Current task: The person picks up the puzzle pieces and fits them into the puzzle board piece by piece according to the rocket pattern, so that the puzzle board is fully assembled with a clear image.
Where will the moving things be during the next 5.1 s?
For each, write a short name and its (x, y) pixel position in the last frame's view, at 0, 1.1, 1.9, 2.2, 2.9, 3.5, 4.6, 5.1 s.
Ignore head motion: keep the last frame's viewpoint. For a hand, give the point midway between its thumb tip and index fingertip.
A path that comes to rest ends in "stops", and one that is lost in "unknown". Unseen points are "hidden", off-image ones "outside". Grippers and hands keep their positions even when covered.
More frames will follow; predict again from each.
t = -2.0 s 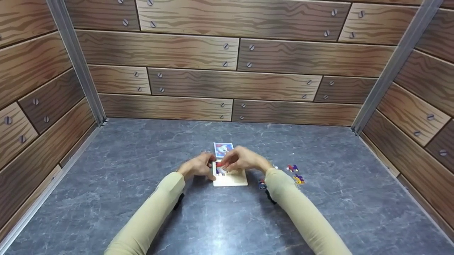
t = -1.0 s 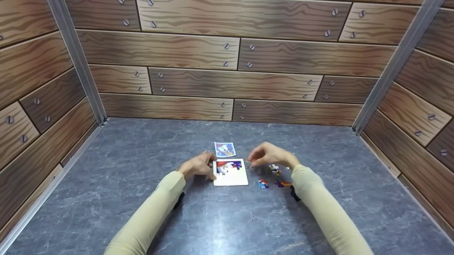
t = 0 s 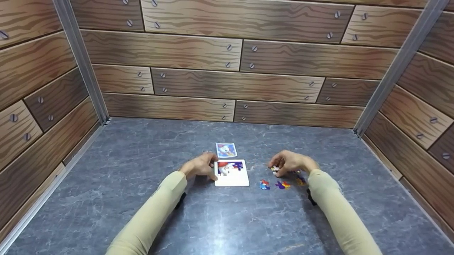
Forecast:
white and yellow puzzle piece: (275, 169) (269, 164) (256, 168) (251, 171) (239, 170) (230, 171) stops
right hand: (278, 174) (272, 167) (259, 170) (254, 173) (244, 171) (238, 172) (236, 177) (237, 177)

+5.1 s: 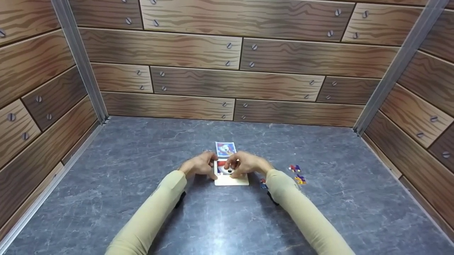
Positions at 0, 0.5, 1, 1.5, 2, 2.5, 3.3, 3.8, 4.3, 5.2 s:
red and dark blue puzzle piece: (294, 169) (294, 169) (294, 169) (294, 169) (293, 168) (292, 167) (294, 167) (288, 167) (276, 168) (257, 169)
right hand: (236, 176) (244, 170) (257, 168) (271, 168) (285, 169) (294, 169) (297, 171) (291, 168) (281, 169) (263, 169)

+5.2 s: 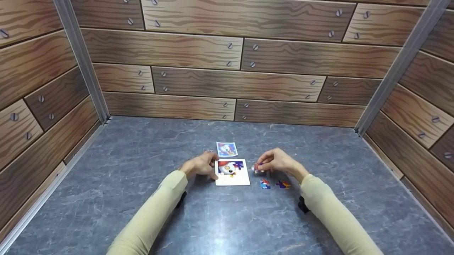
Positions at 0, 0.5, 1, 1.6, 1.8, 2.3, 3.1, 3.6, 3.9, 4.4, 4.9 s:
red and dark blue puzzle piece: (258, 169) (248, 170) (242, 169) stops
right hand: (264, 169) (255, 172) (249, 171) (245, 172) (245, 172) (244, 174) (256, 176) (260, 180) (266, 182) (269, 185) (269, 188)

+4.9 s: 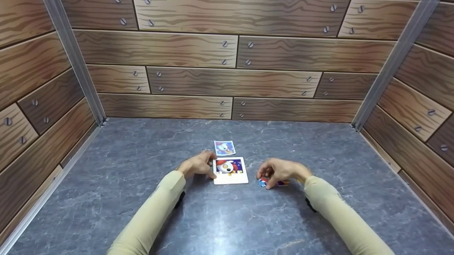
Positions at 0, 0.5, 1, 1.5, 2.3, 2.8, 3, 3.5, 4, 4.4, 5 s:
light blue and red puzzle piece: (263, 182) (262, 181) (254, 180) (242, 179) (230, 176) (226, 176) (223, 176) (221, 177) stops
right hand: (268, 186) (267, 185) (259, 179) (246, 178) (236, 176) (232, 176) (230, 176) stops

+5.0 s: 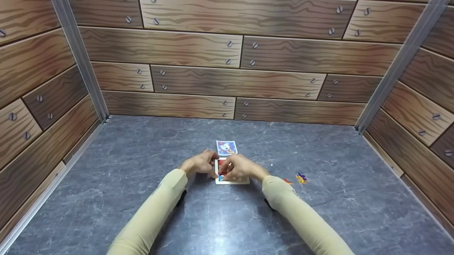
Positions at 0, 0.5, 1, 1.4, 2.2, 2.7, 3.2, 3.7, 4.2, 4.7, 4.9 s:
purple and orange puzzle piece: (287, 181) (287, 181) (287, 181) (287, 181) (281, 182) (282, 182) (281, 181) (277, 179) (271, 178) (259, 179) (256, 178)
right hand: (230, 179) (237, 173) (250, 174) (263, 176) (284, 184) (286, 185) (285, 184) (282, 181) (274, 179) (264, 178) (261, 178)

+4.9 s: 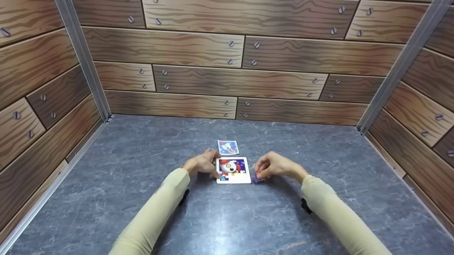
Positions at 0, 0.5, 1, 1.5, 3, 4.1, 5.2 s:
purple and orange puzzle piece: (258, 178) (249, 177) (240, 176) (234, 176) stops
right hand: (262, 177) (254, 176) (246, 176) (241, 177) (239, 178) (250, 174) (281, 173)

